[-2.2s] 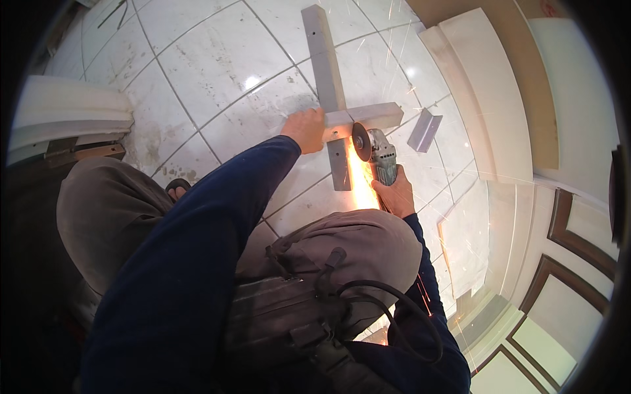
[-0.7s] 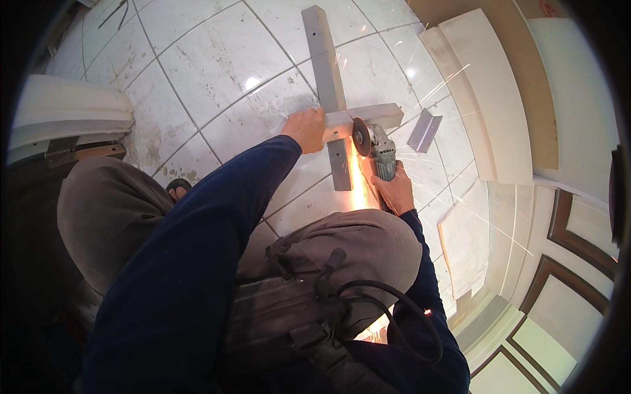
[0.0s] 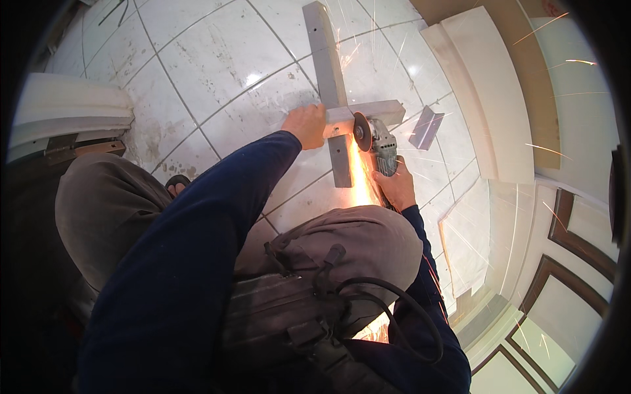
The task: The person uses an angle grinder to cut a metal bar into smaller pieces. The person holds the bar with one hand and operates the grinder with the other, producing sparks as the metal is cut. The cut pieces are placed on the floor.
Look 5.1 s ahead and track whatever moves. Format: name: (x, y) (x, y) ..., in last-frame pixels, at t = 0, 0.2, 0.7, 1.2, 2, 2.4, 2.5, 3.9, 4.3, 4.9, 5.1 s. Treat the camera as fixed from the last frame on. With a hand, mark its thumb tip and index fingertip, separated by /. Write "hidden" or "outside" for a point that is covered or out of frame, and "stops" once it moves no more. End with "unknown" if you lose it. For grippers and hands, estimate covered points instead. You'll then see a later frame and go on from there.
angle grinder: (382, 148) (384, 152) (382, 150) (403, 163) (394, 162) (393, 155) stops
short gray metal angle bar: (346, 118) (347, 120) (347, 121) (352, 119) (358, 128) (357, 126) stops
left hand: (316, 137)/(315, 117) (318, 137)/(316, 118) (318, 137)/(317, 118) (327, 138)/(318, 118) (327, 130)/(331, 119) stops
right hand: (375, 173)/(390, 163) (376, 177)/(391, 167) (375, 175)/(392, 164) (392, 186)/(405, 179) (385, 182)/(397, 172) (384, 176)/(399, 165) stops

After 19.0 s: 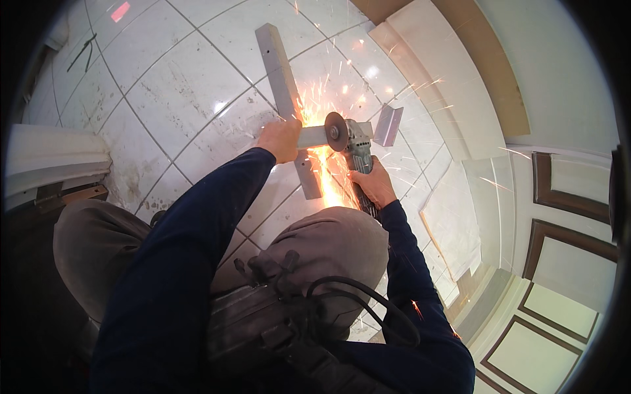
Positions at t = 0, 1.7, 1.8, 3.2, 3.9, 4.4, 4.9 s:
angle grinder: (358, 151) (356, 150) (357, 150) (364, 166) (348, 158) (361, 166) (354, 161)
short gray metal angle bar: (314, 137) (313, 135) (313, 135) (298, 140) (294, 142) (297, 148) (300, 143)
left hand: (293, 147)/(292, 132) (293, 149)/(292, 131) (293, 148)/(292, 131) (287, 164)/(277, 134) (282, 165)/(273, 149) (278, 157)/(278, 139) (278, 154)/(280, 141)
right hand: (351, 174)/(364, 165) (350, 173)/(363, 164) (350, 173)/(363, 164) (362, 190)/(383, 175) (352, 182)/(371, 162) (366, 191)/(383, 172) (362, 190)/(379, 166)

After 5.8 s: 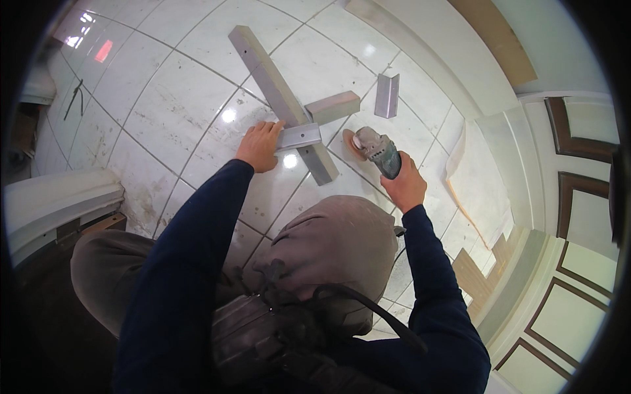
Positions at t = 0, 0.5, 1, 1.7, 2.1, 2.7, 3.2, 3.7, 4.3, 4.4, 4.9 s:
angle grinder: (377, 150) (372, 146) (356, 147) (373, 141) (353, 139) (359, 141) (363, 149) (366, 141) (359, 130) (360, 136) (377, 148)
short gray metal angle bar: (298, 136) (306, 136) (304, 137) (298, 141) (299, 140) (299, 143) (303, 142) (305, 133) (299, 128) (298, 127) (293, 124)
left hand: (276, 149)/(281, 125) (288, 156)/(289, 131) (284, 151)/(289, 131) (274, 149)/(285, 123) (277, 148)/(284, 128) (277, 160)/(284, 130) (284, 160)/(285, 136) (296, 144)/(280, 138) (296, 137)/(285, 143) (296, 135)/(286, 143) (286, 122)/(281, 129)
right hand: (387, 175)/(401, 154) (388, 170)/(397, 146) (374, 172)/(382, 145) (387, 166)/(397, 142) (374, 160)/(378, 136) (375, 166)/(384, 141) (374, 172)/(386, 150) (375, 165)/(390, 144) (369, 157)/(384, 134) (372, 162)/(386, 138) (378, 173)/(398, 155)

